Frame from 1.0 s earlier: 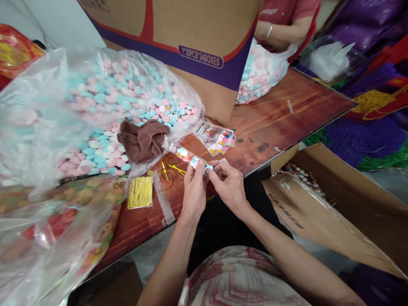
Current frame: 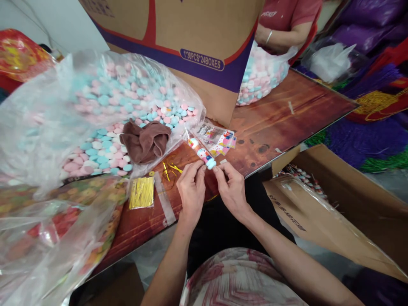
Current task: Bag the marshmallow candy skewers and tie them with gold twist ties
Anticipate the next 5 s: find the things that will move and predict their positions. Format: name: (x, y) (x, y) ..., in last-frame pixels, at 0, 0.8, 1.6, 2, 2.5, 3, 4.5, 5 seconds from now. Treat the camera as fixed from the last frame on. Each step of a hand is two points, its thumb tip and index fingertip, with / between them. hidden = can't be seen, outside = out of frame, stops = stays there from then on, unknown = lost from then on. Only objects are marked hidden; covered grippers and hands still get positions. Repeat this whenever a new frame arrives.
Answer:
marshmallow skewer in printed clear wrapper: (202, 153) (202, 158) (201, 157) (199, 159) (200, 160) (194, 162) (188, 163) (187, 163)
left hand: (203, 167)/(207, 162) (200, 171)/(205, 171) (203, 170)/(209, 167) (201, 168)/(204, 168) (201, 170)/(204, 168) (200, 175)/(202, 178) (192, 157)/(195, 159) (190, 155)/(193, 160)
right hand: (216, 168)/(217, 177) (216, 172)/(215, 181) (216, 173)/(214, 181) (216, 174)/(214, 181) (213, 176)/(212, 182) (213, 176)/(211, 185) (203, 173)/(210, 185) (204, 175)/(210, 188)

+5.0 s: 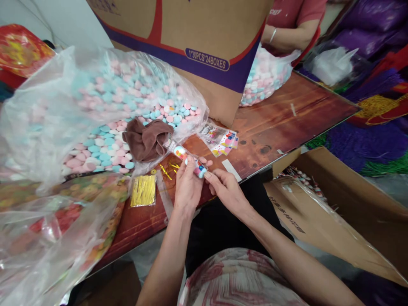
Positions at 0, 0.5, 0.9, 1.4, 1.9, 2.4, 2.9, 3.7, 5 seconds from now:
marshmallow skewer in printed clear wrapper: (190, 162) (191, 160) (190, 160) (193, 163) (197, 160) (201, 158) (200, 158) (196, 161) (198, 157)
left hand: (194, 154)/(197, 159) (207, 162)/(205, 165) (193, 152)/(196, 156) (201, 156)/(202, 160) (200, 159)/(202, 160) (201, 170)/(206, 167) (202, 172)/(208, 166) (199, 173)/(201, 175) (204, 173)/(203, 175)
right hand: (207, 174)/(213, 187) (207, 175)/(204, 181) (207, 172)/(208, 184) (205, 172)/(210, 180) (209, 167)/(213, 179) (211, 168)/(213, 179) (210, 170)/(213, 181) (209, 171)/(210, 180) (213, 172)/(208, 168)

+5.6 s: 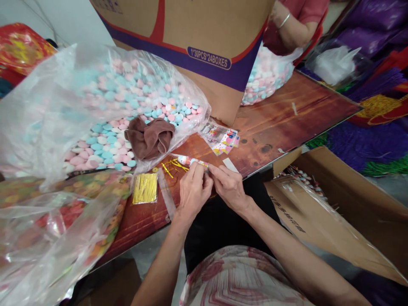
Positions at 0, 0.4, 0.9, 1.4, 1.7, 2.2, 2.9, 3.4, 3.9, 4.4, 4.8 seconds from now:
marshmallow skewer in printed clear wrapper: (193, 162) (196, 157) (192, 162) (195, 159) (189, 160) (200, 151) (200, 151) (199, 154) (199, 157) (191, 157) (189, 158)
left hand: (204, 174)/(208, 177) (191, 159)/(196, 160) (200, 158)/(198, 159) (206, 159)/(204, 161) (197, 156)/(198, 159) (207, 165)/(204, 162) (200, 168)/(203, 163) (198, 168)/(202, 167) (205, 175)/(207, 177) (199, 163)/(203, 168) (203, 164)/(208, 163)
right hand: (213, 171)/(205, 169) (212, 166)/(207, 166) (206, 172)/(208, 174) (206, 169)/(205, 169) (210, 176)/(209, 183) (211, 173)/(210, 182) (210, 174)/(211, 183) (209, 175)/(210, 185) (210, 173)/(209, 180) (204, 176)/(203, 180) (206, 183)/(212, 198)

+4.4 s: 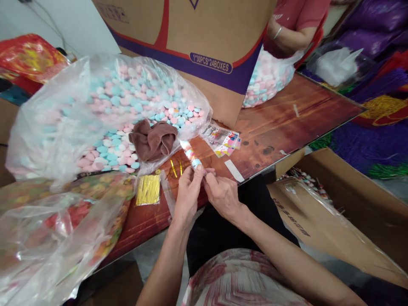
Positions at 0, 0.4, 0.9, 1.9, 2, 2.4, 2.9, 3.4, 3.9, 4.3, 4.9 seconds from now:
marshmallow skewer in printed clear wrapper: (193, 159) (192, 160) (188, 162) (176, 165) (175, 164) (180, 165) (183, 168) (187, 166) (177, 176) stops
left hand: (201, 165)/(205, 169) (205, 166)/(210, 165) (199, 168)/(209, 167) (186, 172)/(192, 173) (187, 174)/(194, 175) (195, 182)/(187, 177) (192, 183)/(194, 185) (194, 186)/(197, 192) (172, 162)/(182, 169) stops
right hand: (206, 177)/(205, 182) (208, 185)/(214, 199) (205, 183)/(210, 197) (194, 189)/(201, 206) (192, 190)/(199, 207) (198, 189)/(199, 200) (203, 190)/(196, 185) (202, 198)/(193, 180) (201, 205)/(186, 186) (195, 209)/(184, 194) (185, 209)/(179, 192)

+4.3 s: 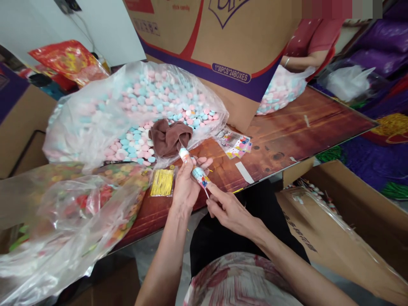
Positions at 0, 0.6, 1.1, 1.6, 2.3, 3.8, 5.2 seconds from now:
marshmallow skewer in printed clear wrapper: (194, 167) (194, 169) (192, 170) (192, 170) (193, 168) hidden (200, 161)
left hand: (193, 157)/(196, 162) (192, 158)/(196, 163) (189, 159)/(192, 165) (194, 161)/(195, 165) (205, 171)/(208, 173) unknown
right hand: (208, 202)/(198, 187) (200, 199)/(194, 185) (209, 194)/(202, 182) (209, 189)/(201, 183) (210, 194)/(215, 205) (209, 185)/(207, 188) (230, 160)/(227, 165)

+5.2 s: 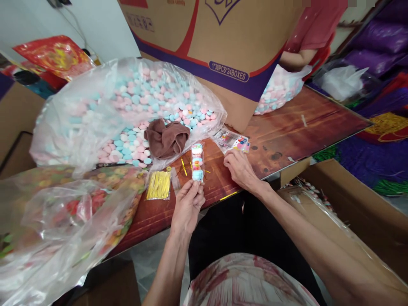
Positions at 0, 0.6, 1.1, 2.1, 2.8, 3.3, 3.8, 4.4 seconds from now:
marshmallow skewer in printed clear wrapper: (198, 163) (205, 162) (211, 160) (229, 158) (219, 152) (225, 152) (241, 162) (245, 151)
gold twist tie: (228, 196) (205, 177) (204, 177) (217, 177) (214, 172) (216, 170) (229, 176) (257, 177)
right hand: (228, 161)/(225, 166) (211, 177)/(217, 184) (213, 176)/(216, 182) (222, 177)/(226, 181) (229, 177)/(221, 175) (226, 174)/(222, 181) (240, 172)/(237, 182) (264, 184)/(256, 191)

